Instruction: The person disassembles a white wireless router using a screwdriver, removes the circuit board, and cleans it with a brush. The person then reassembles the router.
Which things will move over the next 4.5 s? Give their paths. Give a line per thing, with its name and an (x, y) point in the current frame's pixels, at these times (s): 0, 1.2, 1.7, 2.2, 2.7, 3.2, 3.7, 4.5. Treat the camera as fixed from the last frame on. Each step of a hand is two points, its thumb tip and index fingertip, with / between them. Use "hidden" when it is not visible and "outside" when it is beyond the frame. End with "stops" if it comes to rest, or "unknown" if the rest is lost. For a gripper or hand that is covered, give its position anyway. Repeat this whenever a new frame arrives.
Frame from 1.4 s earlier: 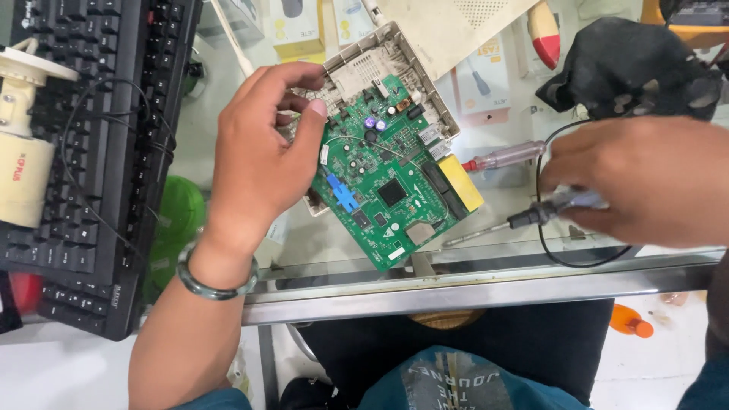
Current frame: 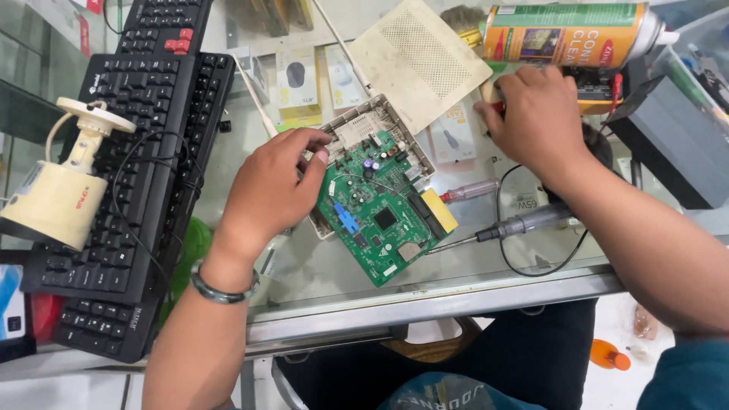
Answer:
green circuit board: (382, 206) (382, 208) (383, 208) (382, 207) (381, 206) (382, 206) (381, 206) (370, 215)
white router casing with antennas: (364, 154) (360, 155) (361, 155) (361, 155) (360, 153) (360, 153) (360, 153) (331, 166)
wooden brush with red-tipped handle: (483, 71) hidden (543, 89) (552, 66) (564, 37) (487, 144) (530, 69) (340, 147)
black cloth: (592, 154) hidden (567, 153) (546, 173) (525, 193) (515, 193) (483, 139) (411, 206)
left hand: (321, 152)/(329, 143) (304, 170)/(322, 158) (306, 169)/(323, 162) (305, 169)/(325, 159) (308, 168)/(324, 160) (301, 170)/(320, 160) (302, 173)/(322, 162) (280, 172)/(315, 154)

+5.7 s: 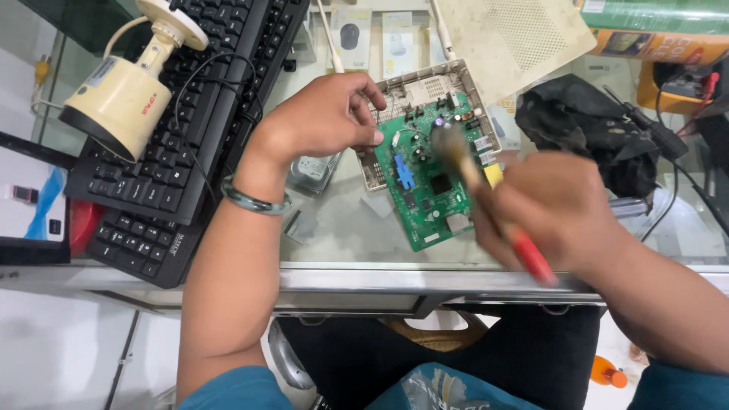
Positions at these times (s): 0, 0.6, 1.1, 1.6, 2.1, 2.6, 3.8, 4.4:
green circuit board: (437, 171) (416, 196) (422, 189) stops
white router casing with antennas: (421, 114) (429, 127) (423, 123) stops
wooden brush with red-tipped handle: (484, 194) (500, 181) (539, 162) (594, 148) (612, 86) (500, 109) (576, 59) (482, 217)
right hand: (478, 228)/(499, 241) (499, 192)/(491, 189) (545, 174)/(531, 178) (580, 149)/(568, 145) (621, 101)/(601, 82) (501, 114)/(494, 104) (579, 50)/(568, 74) (486, 225)/(478, 230)

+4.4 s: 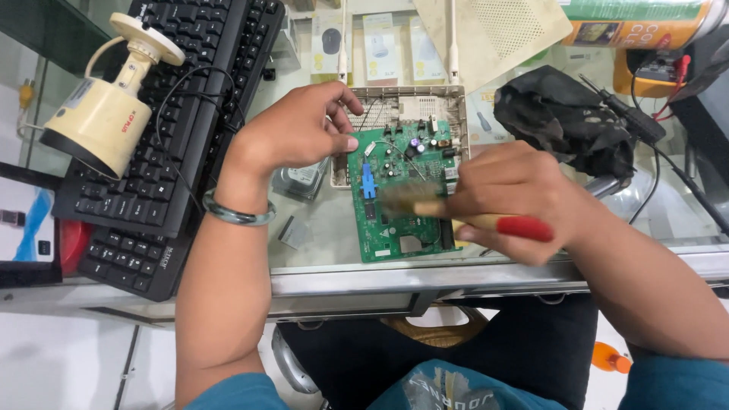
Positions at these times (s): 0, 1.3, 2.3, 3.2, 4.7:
green circuit board: (404, 191) (401, 186) (395, 192) (385, 180) (390, 181)
white router casing with antennas: (400, 126) (398, 121) (394, 123) (362, 108) (388, 116)
wooden brush with red-tipped handle: (458, 213) (478, 241) (389, 177) (362, 129) (435, 135)
left hand: (355, 145)/(358, 119) (350, 140)/(352, 115) (323, 58)/(350, 111) (275, 41)/(353, 111) (294, 44)/(351, 109)
right hand: (461, 221)/(456, 226) (476, 258)/(465, 260) (394, 188)/(385, 176) (339, 129)/(366, 137) (426, 133)/(439, 144)

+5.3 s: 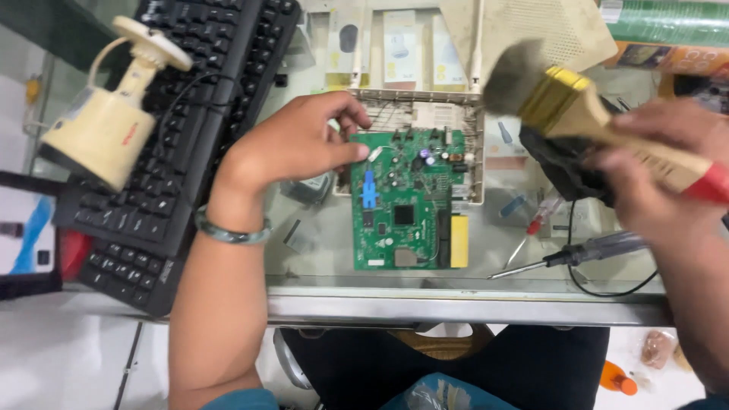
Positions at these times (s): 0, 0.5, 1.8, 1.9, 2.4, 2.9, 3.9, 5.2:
green circuit board: (408, 200) (404, 196) (409, 213) (410, 214) (410, 214) (410, 215) (410, 216) (424, 223)
white router casing with antennas: (412, 132) (412, 132) (408, 145) (408, 147) (407, 147) (402, 146) (403, 148) (417, 160)
wooden brush with red-tipped handle: (598, 123) (461, 265) (581, 98) (580, 102) (574, 108) stops
large grey-handled screwdriver: (575, 254) (575, 254) (575, 254) (575, 254) (575, 254) (567, 255) (550, 151) (571, 143)
small clear screwdriver with red collar: (535, 225) (535, 225) (535, 225) (535, 225) (532, 203) (554, 233) (574, 153) (531, 225)
left hand: (365, 152)/(367, 134) (361, 155)/(363, 131) (347, 154)/(358, 150) (348, 154)/(358, 150) (348, 156)/(354, 151) (345, 149)/(352, 145) (361, 132)/(378, 129) (397, 166)/(398, 159)
right hand: (599, 155)/(610, 130) (472, 292)/(467, 275) (646, 107)/(657, 65) (631, 134)/(612, 106) (571, 199)/(560, 196) (571, 283)/(554, 240) (585, 152)/(575, 137) (526, 231)/(535, 219)

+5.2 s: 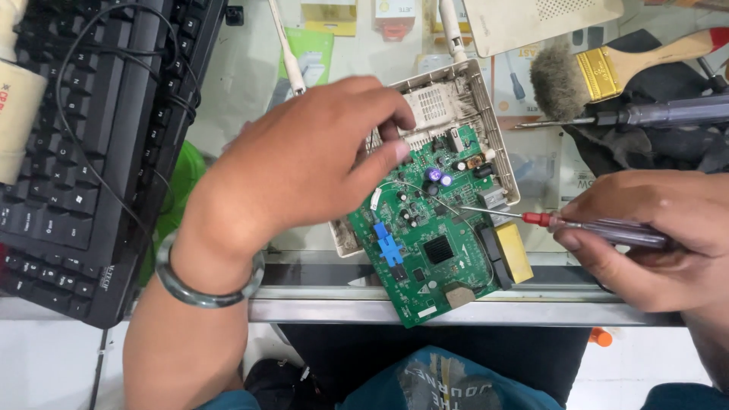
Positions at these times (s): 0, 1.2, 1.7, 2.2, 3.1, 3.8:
small clear screwdriver with red collar: (564, 223) (475, 272) (476, 275) (475, 285) (430, 317) (534, 268)
left hand: (402, 151)/(402, 138) (371, 185)/(427, 133) (355, 209)/(397, 179) (372, 242)/(381, 237) (364, 227)/(376, 235) (398, 224)/(408, 221)
right hand: (565, 242)/(578, 226) (473, 289)/(472, 273) (475, 292)/(470, 279) (473, 314)/(470, 294) (423, 352)/(426, 335) (561, 300)/(531, 261)

